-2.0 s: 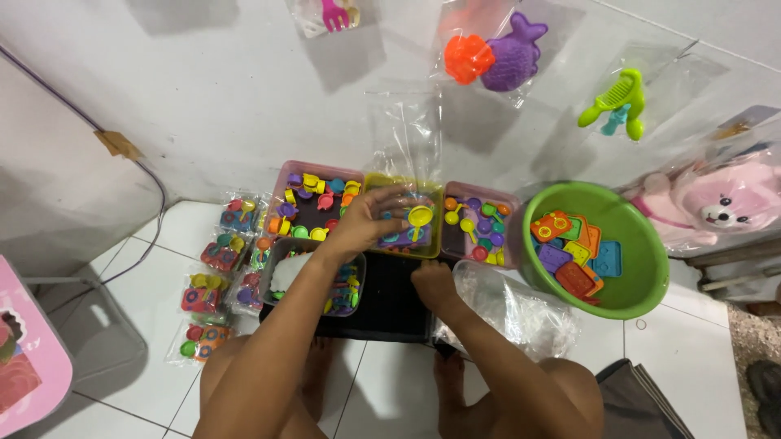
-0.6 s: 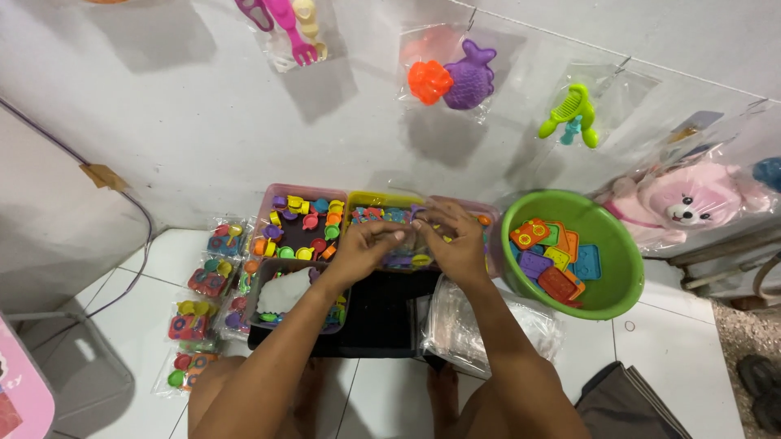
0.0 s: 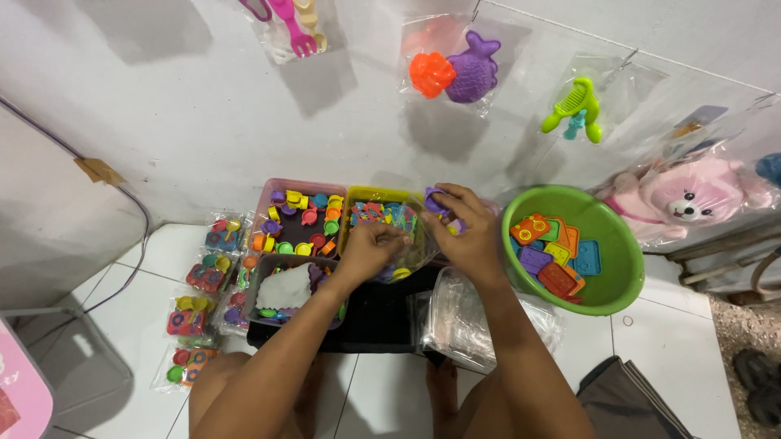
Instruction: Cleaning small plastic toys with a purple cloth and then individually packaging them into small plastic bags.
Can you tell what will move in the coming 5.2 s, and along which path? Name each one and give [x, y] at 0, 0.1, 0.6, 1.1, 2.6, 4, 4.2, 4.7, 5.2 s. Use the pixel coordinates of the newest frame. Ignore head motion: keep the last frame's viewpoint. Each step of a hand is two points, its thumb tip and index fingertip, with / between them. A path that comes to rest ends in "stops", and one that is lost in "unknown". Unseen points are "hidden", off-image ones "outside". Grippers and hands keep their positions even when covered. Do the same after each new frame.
small purple toy pot: [436, 200] [433, 200] [429, 203] [429, 210] [419, 227] [418, 233] [414, 229] [411, 221] [408, 219]
right hand: [420, 215]/[430, 197] [408, 221]/[427, 195] [417, 218]/[427, 215] [418, 221]/[431, 197] [422, 222]/[420, 214] [423, 218]/[436, 182] [415, 240]/[430, 188] [413, 229]/[421, 210] [417, 222]/[423, 212]

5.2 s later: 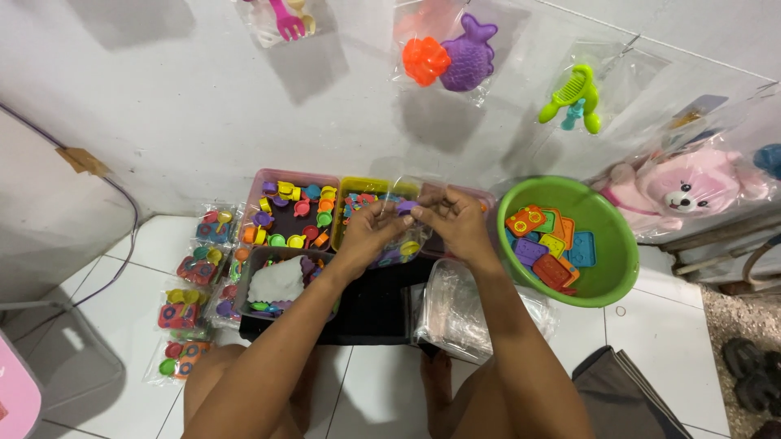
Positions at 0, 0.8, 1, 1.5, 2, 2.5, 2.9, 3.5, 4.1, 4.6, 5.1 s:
clear plastic bag with purple toy stove and yellow pan: [402, 229] [409, 222] [410, 223] [415, 225] [419, 224] [417, 226] [418, 227] [415, 230] [412, 222] [393, 207] [402, 212]
small purple toy pot: [405, 209] [417, 206] [421, 205] [417, 219] [419, 218] [411, 222] [409, 225] [406, 228] [405, 223] [387, 213] [393, 222]
left hand: [413, 221]/[407, 211] [414, 253]/[410, 227] [409, 253]/[412, 233] [409, 249]/[411, 232] [416, 254]/[416, 226] [410, 248]/[412, 221] [411, 247]/[414, 220] [409, 247]/[411, 223] [401, 210]/[407, 207] [376, 200]/[382, 198] [388, 210]/[394, 203]
right hand: [414, 212]/[421, 201] [423, 200]/[432, 196] [429, 196]/[437, 188] [413, 220]/[420, 196] [419, 212]/[425, 200] [418, 212]/[423, 200] [416, 212]/[424, 197] [407, 223]/[419, 199] [417, 202]/[425, 191] [414, 238]/[409, 185] [413, 246]/[420, 195]

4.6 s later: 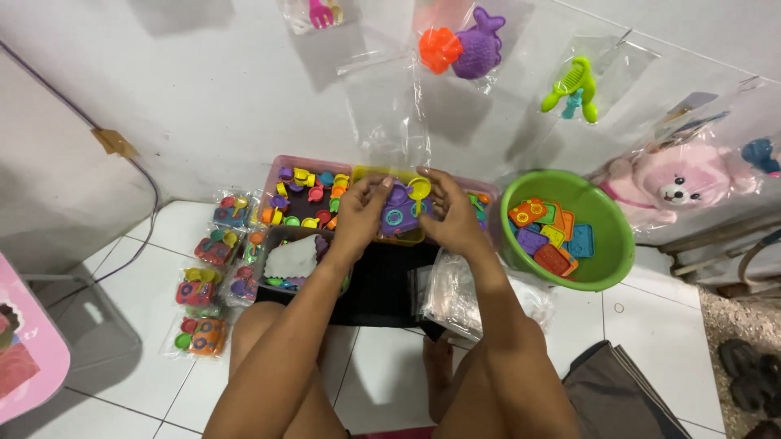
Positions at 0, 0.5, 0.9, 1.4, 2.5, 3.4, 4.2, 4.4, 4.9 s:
clear plastic bag with purple toy stove and yellow pan: [402, 189] [411, 192] [421, 186] [425, 177] [417, 180] [406, 188] [399, 197] [402, 198] [405, 209]
small purple toy pot: [395, 194] [401, 201] [412, 193] [416, 183] [408, 188] [396, 186] [390, 198] [394, 199] [398, 218]
left hand: [386, 181]/[391, 180] [397, 189]/[403, 183] [409, 179]/[415, 173] [412, 166]/[416, 166] [394, 169]/[387, 162] [384, 179]/[388, 167] [386, 184]/[386, 178] [387, 186]/[389, 181] [394, 186]/[394, 178]
right hand: [420, 220]/[418, 168] [419, 226]/[428, 177] [441, 192]/[450, 162] [441, 168]/[445, 162] [447, 179]/[454, 174] [432, 183]/[433, 177] [417, 195]/[418, 185] [421, 193]/[418, 189] [428, 187]/[425, 189]

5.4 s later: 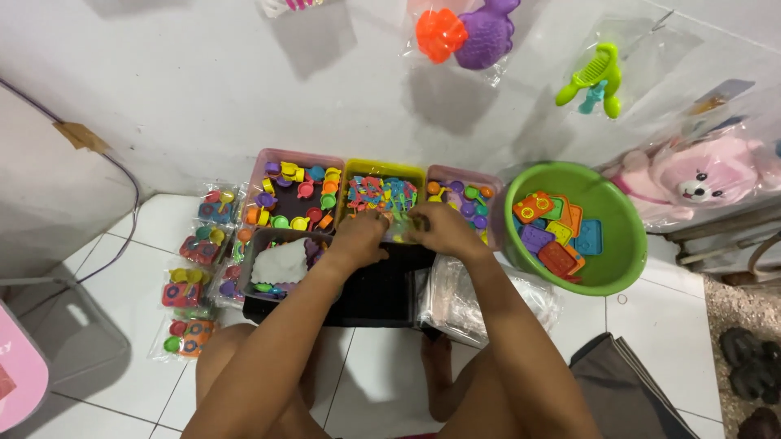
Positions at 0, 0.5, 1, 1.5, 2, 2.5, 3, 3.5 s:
clear plastic bag with purple toy stove and yellow pan: [398, 228] [393, 213] [419, 206] [415, 180] [412, 173] [404, 177] [404, 174] [413, 179]
small purple toy pot: [387, 216] [378, 213] [420, 203] [409, 171] [407, 162] [395, 168] [395, 168] [405, 171]
left hand: [385, 257]/[383, 229] [385, 218]/[387, 204] [419, 226]/[418, 194] [411, 184]/[397, 184] [413, 190]/[407, 174] [375, 155]/[391, 160] [376, 153]/[388, 159] [410, 190]/[404, 169]
right hand: [409, 238]/[410, 218] [406, 222]/[405, 216] [445, 175]/[444, 178] [426, 201]/[433, 164] [424, 189]/[432, 174] [415, 195]/[429, 179] [416, 192]/[426, 179] [429, 188]/[434, 169]

